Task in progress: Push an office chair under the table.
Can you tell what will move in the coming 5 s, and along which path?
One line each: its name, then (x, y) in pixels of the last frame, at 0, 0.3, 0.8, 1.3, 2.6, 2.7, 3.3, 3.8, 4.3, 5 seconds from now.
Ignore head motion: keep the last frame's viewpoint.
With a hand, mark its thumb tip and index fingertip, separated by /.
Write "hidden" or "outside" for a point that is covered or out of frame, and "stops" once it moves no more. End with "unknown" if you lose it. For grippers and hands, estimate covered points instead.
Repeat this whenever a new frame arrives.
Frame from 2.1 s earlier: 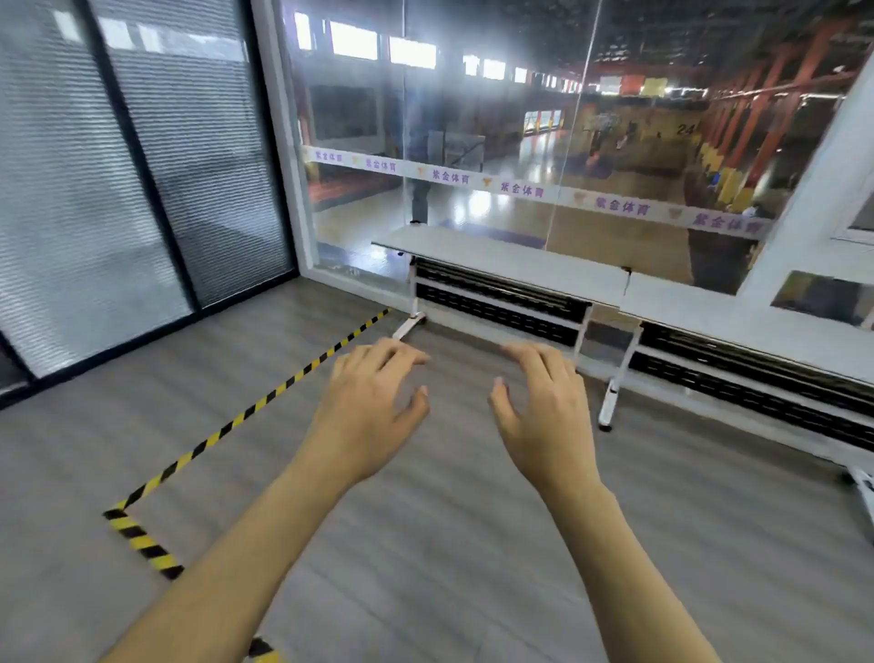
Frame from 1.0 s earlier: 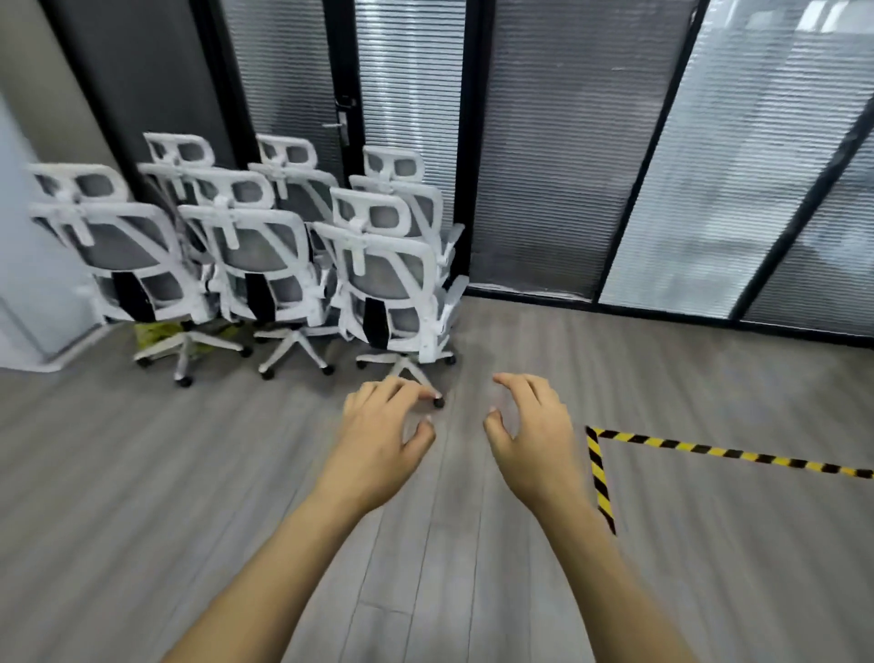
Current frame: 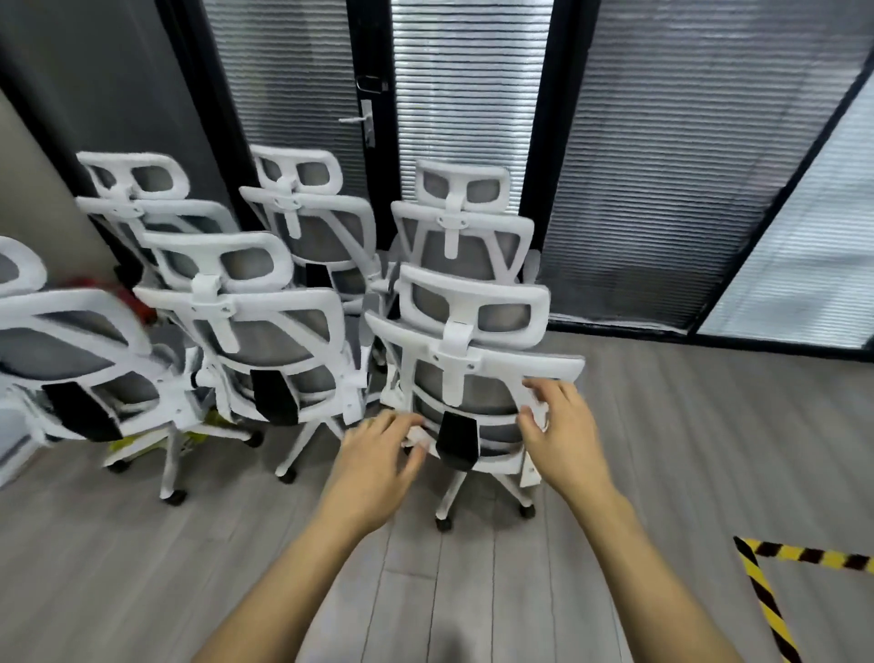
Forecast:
white mesh office chair: (464, 390) (464, 388) (474, 404) (528, 508) hidden hidden hidden hidden hidden hidden
left hand: (423, 431)/(423, 414) (423, 358)/(427, 339) (417, 355)/(415, 346) (453, 427)/(459, 416) unknown
right hand: (523, 406)/(523, 380) (508, 360)/(518, 346) (486, 373)/(513, 370) (502, 510)/(541, 528) unknown

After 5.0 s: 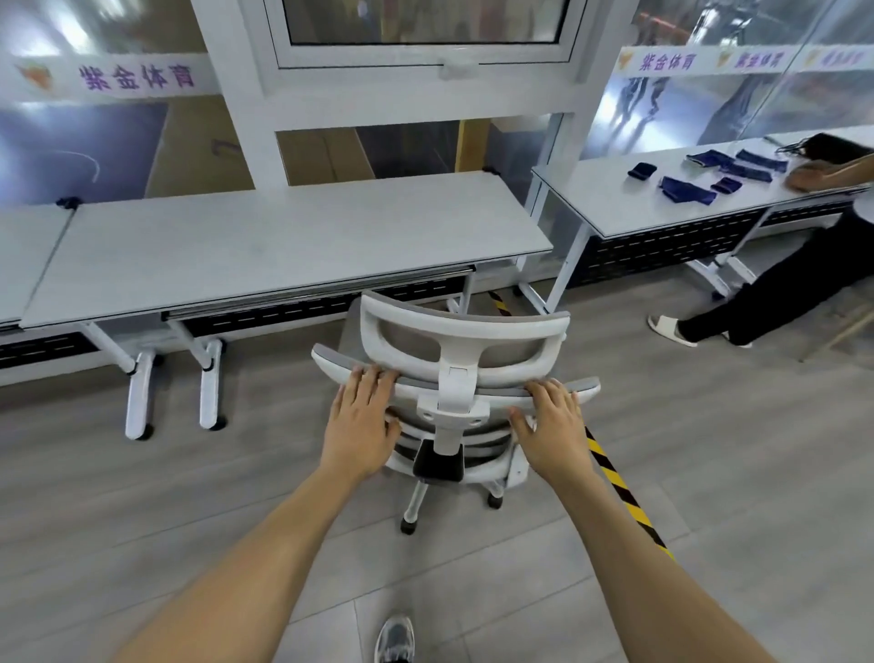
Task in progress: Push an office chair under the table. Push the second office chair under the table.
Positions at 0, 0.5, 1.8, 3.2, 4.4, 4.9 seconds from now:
left hand: (393, 417)/(390, 371) (357, 506)/(348, 477) unknown
right hand: (513, 407)/(527, 384) (452, 456)/(445, 433) unknown

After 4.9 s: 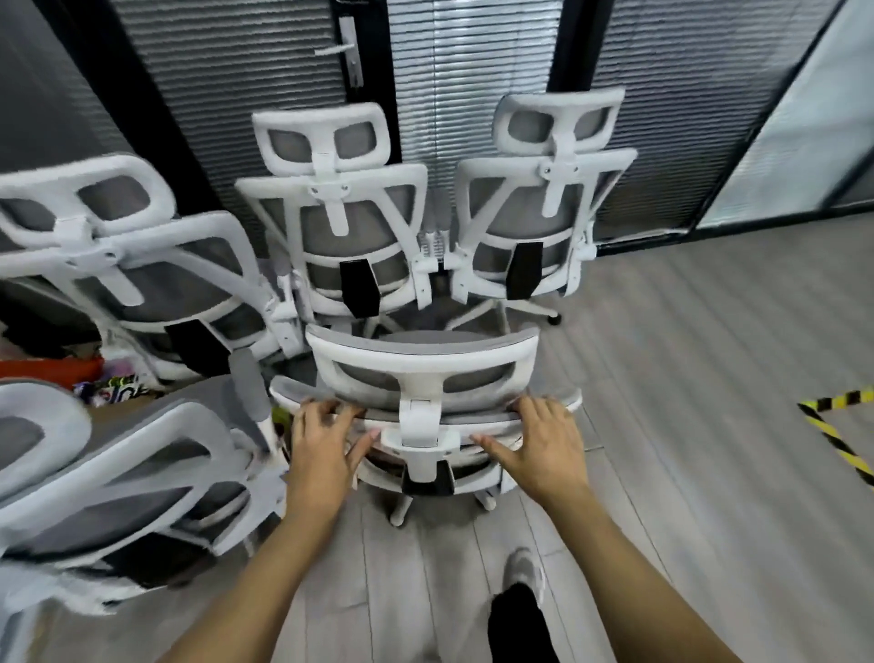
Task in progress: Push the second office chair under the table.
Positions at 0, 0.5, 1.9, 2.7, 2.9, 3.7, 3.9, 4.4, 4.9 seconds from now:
white mesh office chair: (426, 421) (595, 487) outside outside outside outside outside outside outside
left hand: (372, 433)/(355, 419) (601, 497)/(593, 470) outside unknown
right hand: (479, 434)/(511, 417) (737, 581)/(791, 584) unknown

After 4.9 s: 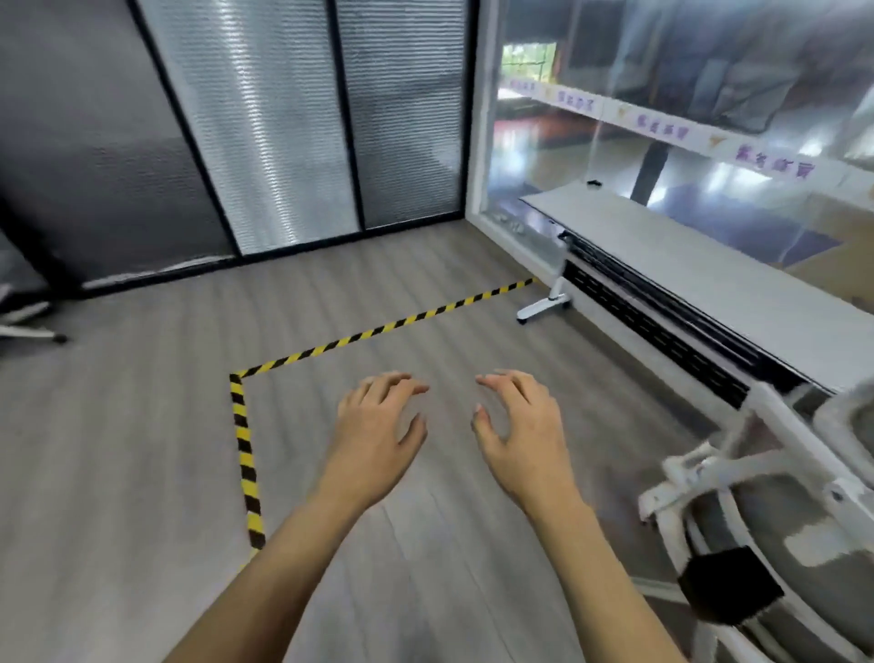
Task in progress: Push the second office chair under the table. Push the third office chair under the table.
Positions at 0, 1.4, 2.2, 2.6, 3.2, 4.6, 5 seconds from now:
left hand: (405, 414)/(409, 392) outside outside outside outside outside outside
right hand: (464, 409)/(463, 382) outside outside outside outside outside outside

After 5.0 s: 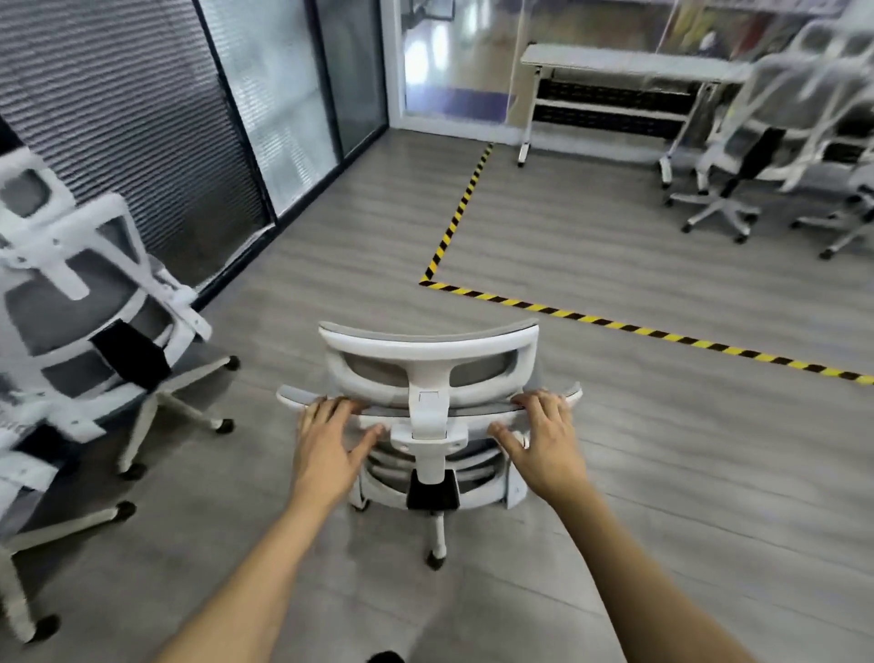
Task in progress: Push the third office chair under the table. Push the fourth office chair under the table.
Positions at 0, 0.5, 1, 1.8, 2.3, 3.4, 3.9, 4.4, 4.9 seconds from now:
white mesh office chair: (432, 431) (530, 300) (582, 224) (617, 147) (624, 119) (618, 110) stops
left hand: (387, 414)/(373, 403) (515, 226)/(507, 224) (589, 138)/(580, 140) (628, 69)/(621, 71) (632, 58)/(630, 46) (651, 27)/(648, 25) (627, 21)/(617, 20) (604, 53)/(592, 55) (503, 98)/(493, 92)
right hand: (501, 413)/(520, 396) (587, 243)/(602, 243) (642, 155)/(653, 156) (669, 78)/(675, 81) (675, 56)/(677, 58) (665, 24)/(661, 22) (626, 19)/(619, 13) (592, 49)/(583, 44) (488, 86)/(477, 81)

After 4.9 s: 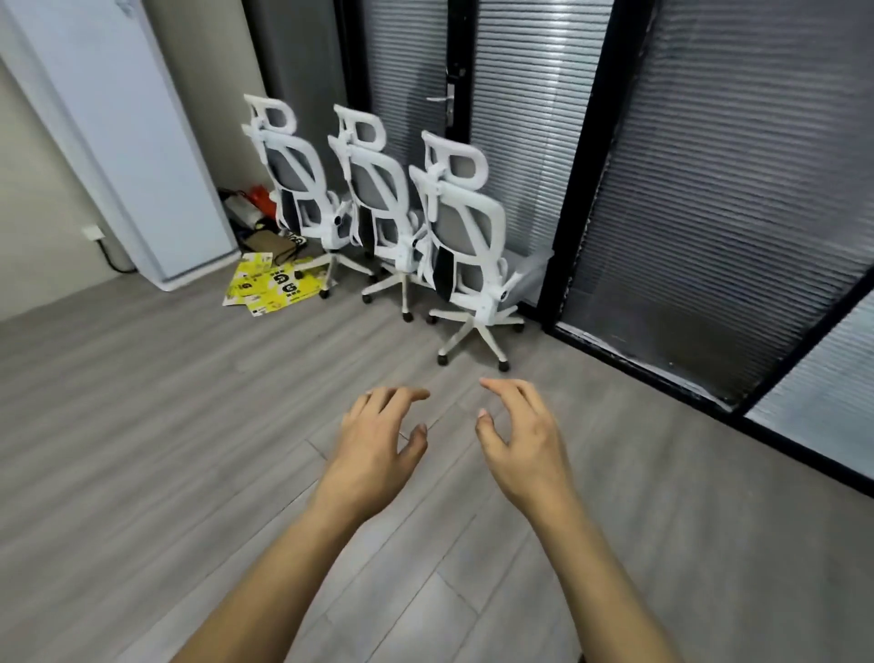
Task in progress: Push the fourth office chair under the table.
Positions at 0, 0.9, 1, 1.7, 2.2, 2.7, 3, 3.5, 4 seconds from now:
white mesh office chair: (467, 249) (467, 249) (467, 249) (468, 256) (454, 278) (440, 340) (419, 411) (336, 601) outside
left hand: (424, 424)/(428, 393) (393, 178)/(397, 172) (398, 173)/(403, 169) (417, 173)/(424, 173) (405, 179)/(413, 182) (402, 224)/(412, 225) (384, 270)/(397, 274) (311, 432)/(326, 441) outside
right hand: (483, 410)/(481, 379) (431, 180)/(433, 172) (435, 175)/(438, 168) (443, 184)/(457, 187) (406, 193)/(418, 202) (376, 245)/(376, 252) (338, 299)/(330, 311) (213, 465)/(182, 504) outside

